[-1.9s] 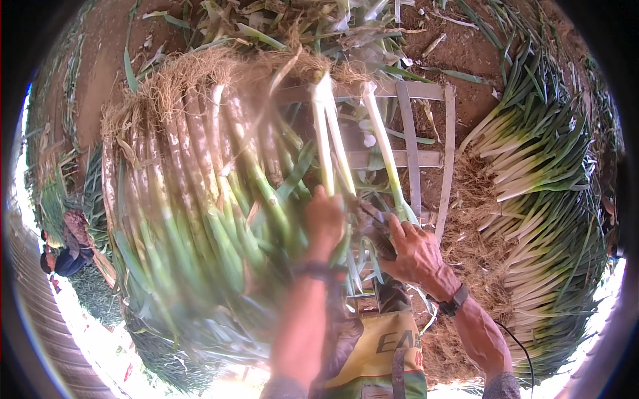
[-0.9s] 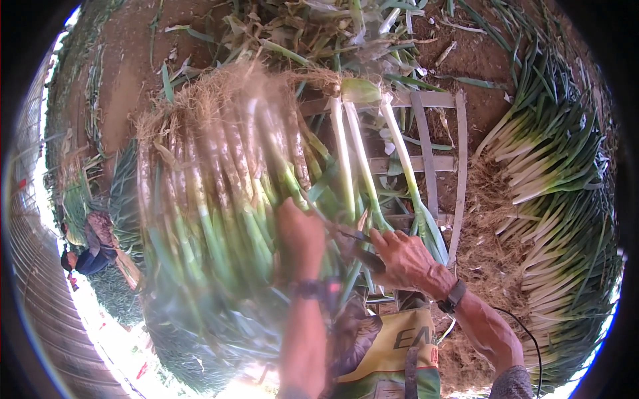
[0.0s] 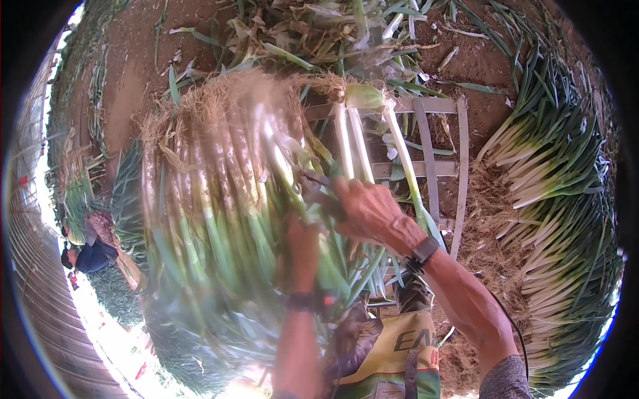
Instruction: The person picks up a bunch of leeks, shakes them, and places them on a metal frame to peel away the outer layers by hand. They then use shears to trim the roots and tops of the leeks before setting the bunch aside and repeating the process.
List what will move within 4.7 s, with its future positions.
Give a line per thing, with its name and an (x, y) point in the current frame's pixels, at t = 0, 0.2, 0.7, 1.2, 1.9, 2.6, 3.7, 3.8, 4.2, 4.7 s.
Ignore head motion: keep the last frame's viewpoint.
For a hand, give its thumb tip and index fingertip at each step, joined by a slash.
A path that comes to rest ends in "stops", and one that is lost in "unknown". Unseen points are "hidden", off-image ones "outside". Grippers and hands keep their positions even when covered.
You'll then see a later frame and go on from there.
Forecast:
bunch of peeled leeks: (365, 172) (365, 172) (365, 172) (371, 187) (362, 179) (360, 178) outside hidden hidden hidden
single leek: (295, 199) (295, 200) (319, 204) (340, 188) (333, 188) hidden hidden hidden hidden hidden
metal shears: (319, 188) (310, 166) (373, 233) (415, 219) (432, 176) stops
left hand: (314, 223)/(309, 214) (312, 220)/(308, 208) (334, 231)/(336, 231) (353, 206)/(346, 210) (351, 197)/(340, 192) (359, 198)/(351, 192) (307, 205)/(268, 169) (288, 216)/(257, 189) (339, 281)/(313, 245) (278, 338)/(279, 301)
right hand: (348, 215)/(351, 198) (333, 192)/(337, 173) (385, 263)/(384, 221) (422, 243)/(426, 204) (419, 204)/(421, 189) (370, 202)/(375, 201) (312, 220)/(335, 41) (246, 231)/(225, 13) unknown

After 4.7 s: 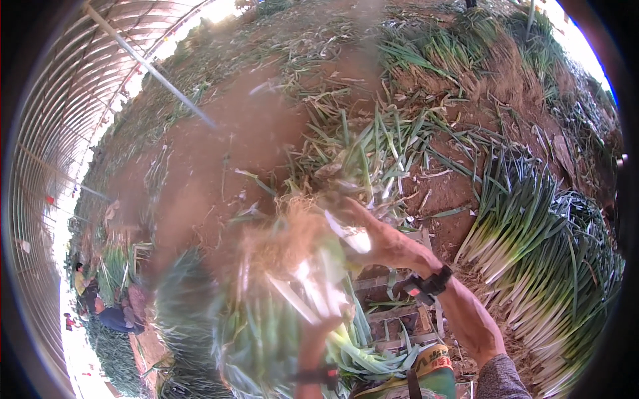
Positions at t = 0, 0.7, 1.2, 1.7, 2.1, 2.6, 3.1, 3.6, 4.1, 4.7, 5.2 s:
bunch of peeled leeks: (324, 314) (333, 327) (334, 324) (330, 323) (334, 323) (351, 313) (345, 324) (360, 304) (353, 315) (229, 288) (121, 241)
left hand: (338, 316)/(338, 307) (334, 329)/(341, 325) (348, 326)/(348, 320) (339, 327)/(336, 319) (344, 322)/(344, 318) (365, 315)/(360, 306) (358, 325)/(352, 319) (370, 301)/(356, 296) (362, 313)/(354, 309) (212, 273)/(201, 264) (88, 198)/(85, 204)
right hand: (345, 262)/(344, 204) (362, 317)/(347, 301) (361, 136)/(347, 130) (352, 225)/(328, 198) (335, 207)/(327, 207) (366, 129)/(369, 132) (391, 48)/(397, 56) (341, 238)/(313, 230) (365, 70)/(358, 76) (407, 278)/(398, 270) (421, 316)/(415, 298)

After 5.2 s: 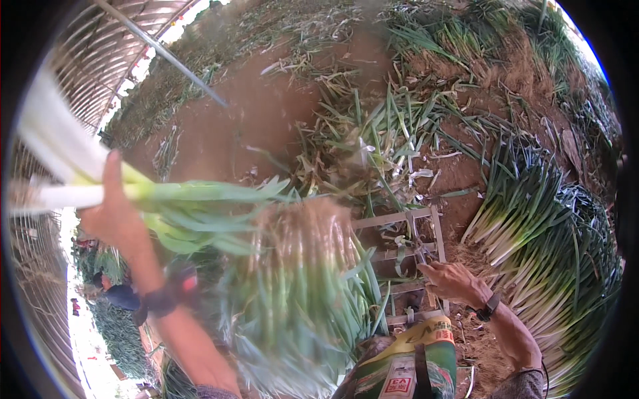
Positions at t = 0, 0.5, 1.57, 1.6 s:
bunch of peeled leeks: (140, 198) (288, 268) (341, 310) (341, 310)
left hand: (110, 153)/(104, 163) (352, 268)/(352, 265) (290, 270)/(292, 270) (284, 267)/(289, 269)
right hand: (429, 286)/(423, 267) (384, 290)/(379, 260) (417, 353)/(415, 332) (419, 353)/(418, 333)

